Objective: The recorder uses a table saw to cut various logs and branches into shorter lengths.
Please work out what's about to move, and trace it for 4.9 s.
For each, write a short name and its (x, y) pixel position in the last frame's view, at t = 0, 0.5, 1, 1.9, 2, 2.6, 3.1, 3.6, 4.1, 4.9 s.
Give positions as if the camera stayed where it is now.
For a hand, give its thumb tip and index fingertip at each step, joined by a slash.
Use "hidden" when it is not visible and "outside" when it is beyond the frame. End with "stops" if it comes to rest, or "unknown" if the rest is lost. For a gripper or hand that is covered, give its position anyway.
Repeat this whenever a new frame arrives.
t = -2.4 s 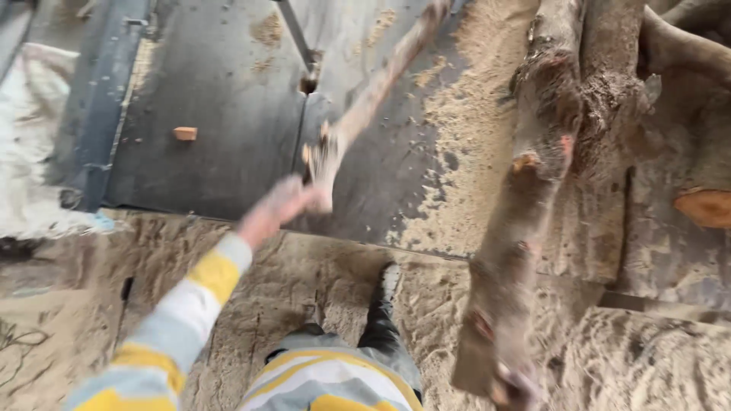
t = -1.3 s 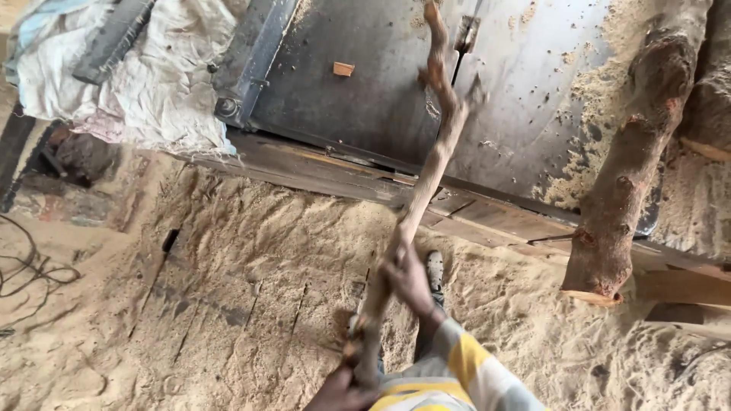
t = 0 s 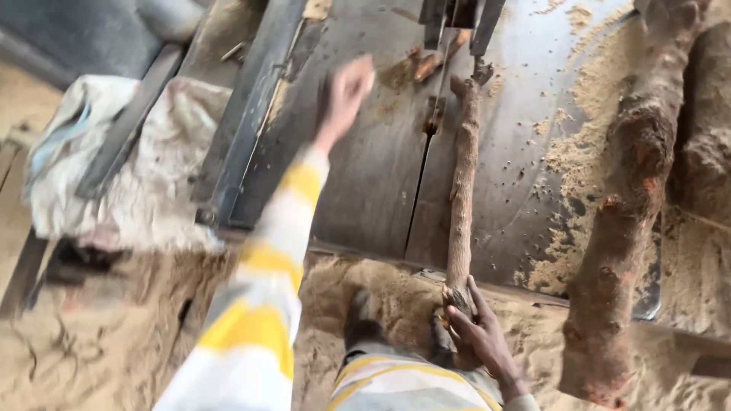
thin forked branch: (464, 188) (464, 200) (465, 203) (454, 259) (453, 268) (441, 281) (441, 276) (443, 255) (448, 244) (442, 256)
left hand: (372, 83)/(369, 67) outside unknown
right hand: (453, 313)/(472, 279) (436, 314)/(460, 288) (444, 314)/(464, 287) outside/(458, 356) outside/(452, 360) outside/(441, 391) outside/(441, 375) outside/(448, 349) (427, 383)/(454, 331) (431, 409)/(450, 347)

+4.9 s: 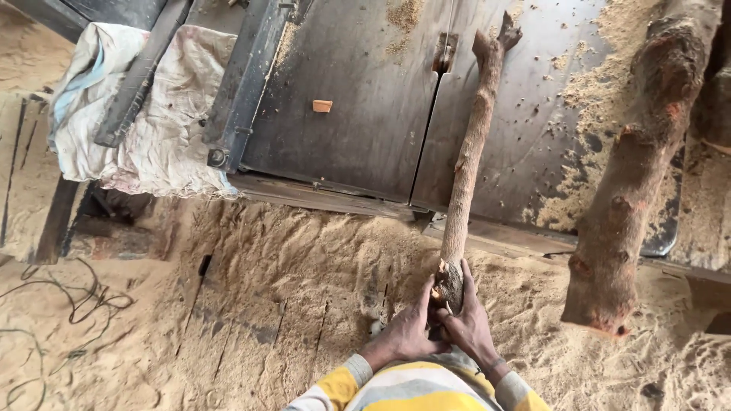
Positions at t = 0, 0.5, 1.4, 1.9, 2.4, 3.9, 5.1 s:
thin forked branch: (468, 166) (410, 217) (412, 132) (423, 96) (431, 77) hidden hidden
thick knotty reddish log: (642, 137) (642, 137) (642, 137) (642, 137) (642, 137) (496, 216) (406, 254)
left hand: (450, 350)/(429, 271) outside/(371, 345) (403, 293)/(389, 264) (426, 233)/(408, 204) (441, 182)/(421, 164) (405, 372)/(416, 352) outside/(361, 406)
right hand: (444, 313)/(468, 258) (378, 375)/(407, 319) (389, 262)/(416, 218) (407, 207)/(432, 165) (422, 163)/(447, 129) (424, 307)/(459, 286) (343, 394)/(399, 350)

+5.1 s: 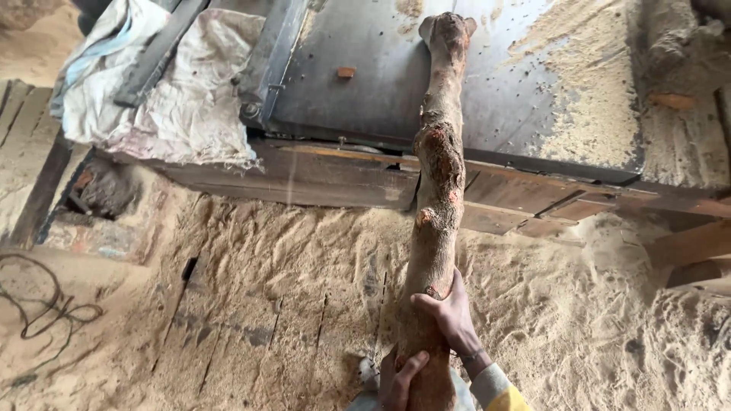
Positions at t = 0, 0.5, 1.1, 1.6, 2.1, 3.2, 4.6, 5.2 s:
thick knotty reddish log: (440, 188) (439, 179) (439, 174) (434, 173) (447, 160) (439, 124) (452, 47) (454, 25)
left hand: (414, 358)/(413, 341) (421, 341)/(421, 327) (418, 341)/(412, 323) (421, 332)/(420, 316) (421, 338)/(416, 314) (428, 270)/(430, 266) (451, 165)/(445, 174) (450, 144)/(444, 150)
right hand: (413, 298)/(449, 265) (412, 287)/(445, 253) (411, 287)/(450, 249) (413, 281)/(443, 249) (417, 279)/(450, 249) (422, 221)/(447, 202) (440, 217)/(463, 202) (439, 185)/(459, 167)

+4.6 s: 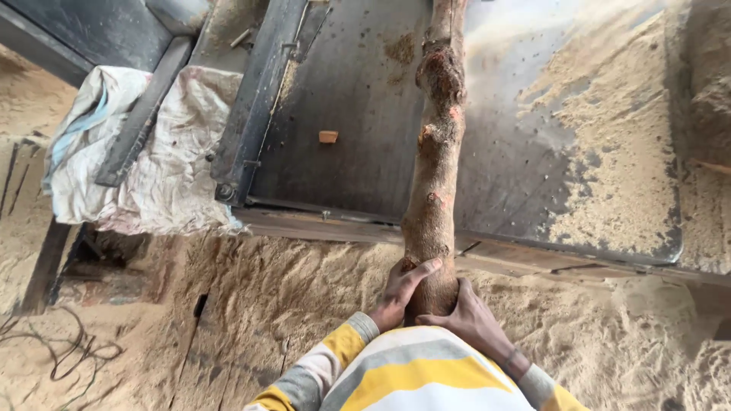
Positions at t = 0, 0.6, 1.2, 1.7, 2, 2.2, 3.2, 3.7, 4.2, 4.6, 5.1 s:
thick knotty reddish log: (441, 114) (447, 75) (447, 62) (446, 58) (437, 75) (436, 79) (452, 53) (457, 43) (478, 39) stops
left hand: (436, 265)/(435, 259) (438, 232)/(435, 228) (438, 190)/(406, 187) (431, 232)/(416, 203) (435, 240)/(416, 206) (436, 231)/(422, 204) (430, 189)/(413, 175) (435, 229)/(413, 198) (434, 233)/(413, 199) stops
right hand: (422, 320)/(457, 290) (423, 281)/(454, 246) (428, 237)/(444, 209) (432, 213)/(447, 188) (445, 220)/(450, 241) (447, 210)/(449, 229) (453, 156)/(455, 151) (454, 118)/(463, 120) (531, 184)/(527, 188) (529, 184)/(525, 189) (558, 174)/(552, 181)

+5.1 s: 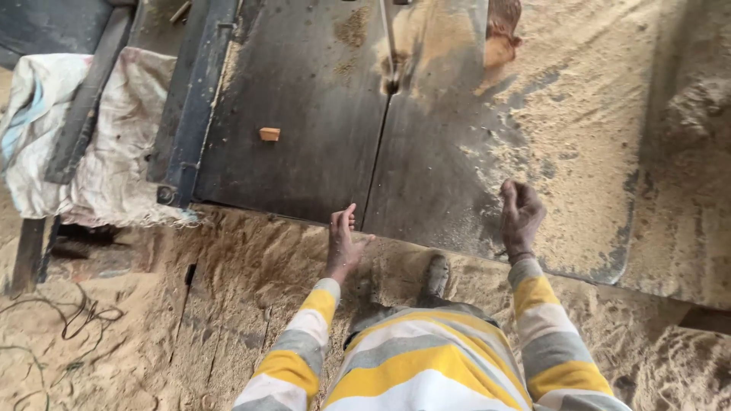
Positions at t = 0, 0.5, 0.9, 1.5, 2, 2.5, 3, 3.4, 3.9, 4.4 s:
thick knotty reddish log: (501, 25) (501, 25) (488, 116) (408, 223) (305, 316) (302, 302) (312, 250) (330, 192) (334, 158) (339, 229)
left hand: (374, 239)/(354, 203) (374, 245)/(358, 219) (383, 311)/(370, 289) (384, 366)/(384, 329) outside outside/(306, 409) (336, 377)/(322, 347) (351, 307)/(342, 296) (352, 268)/(327, 242) (391, 385)/(362, 320)
right hand: (509, 182)/(507, 186) (541, 113)/(557, 102) (467, 147)/(528, 103) (380, 310)/(425, 272) outside/(320, 385) (291, 391)/(328, 360) (309, 330)/(344, 291) (325, 267)/(360, 224) (335, 230)/(368, 187) (375, 366)/(406, 324)

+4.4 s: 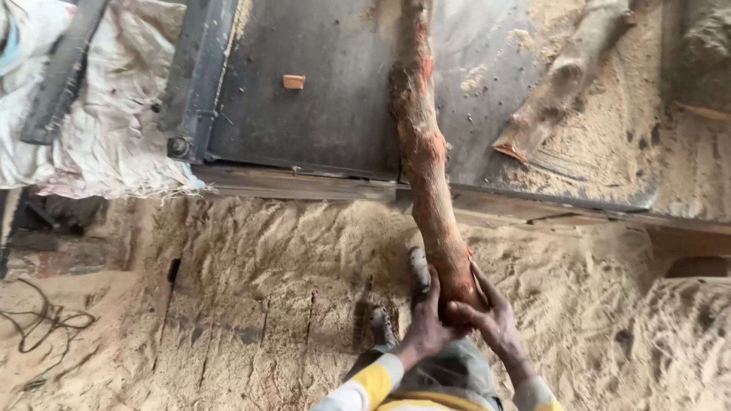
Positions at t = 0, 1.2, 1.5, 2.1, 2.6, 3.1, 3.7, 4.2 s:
thick knotty reddish log: (423, 137) (441, 5) (453, 9) (419, 49) (433, 15) (437, 14) (416, 63) hidden
pale knotty split log: (571, 71) (571, 71) (571, 71) (571, 71) (571, 71) (612, 11) (457, 220) (359, 325)
left hand: (474, 330)/(427, 265) (457, 151)/(430, 104) (439, 167)/(418, 130) (409, 206)/(391, 179) (429, 135)/(405, 107) (426, 108)/(394, 89) (404, 399)/(382, 334) unknown
right hand: (453, 309)/(476, 266) (444, 121)/(464, 90) (422, 146)/(456, 105) (396, 189)/(433, 152) (520, 98)/(563, 75) (512, 130)/(583, 113) (382, 343)/(452, 314) outside/(394, 408)

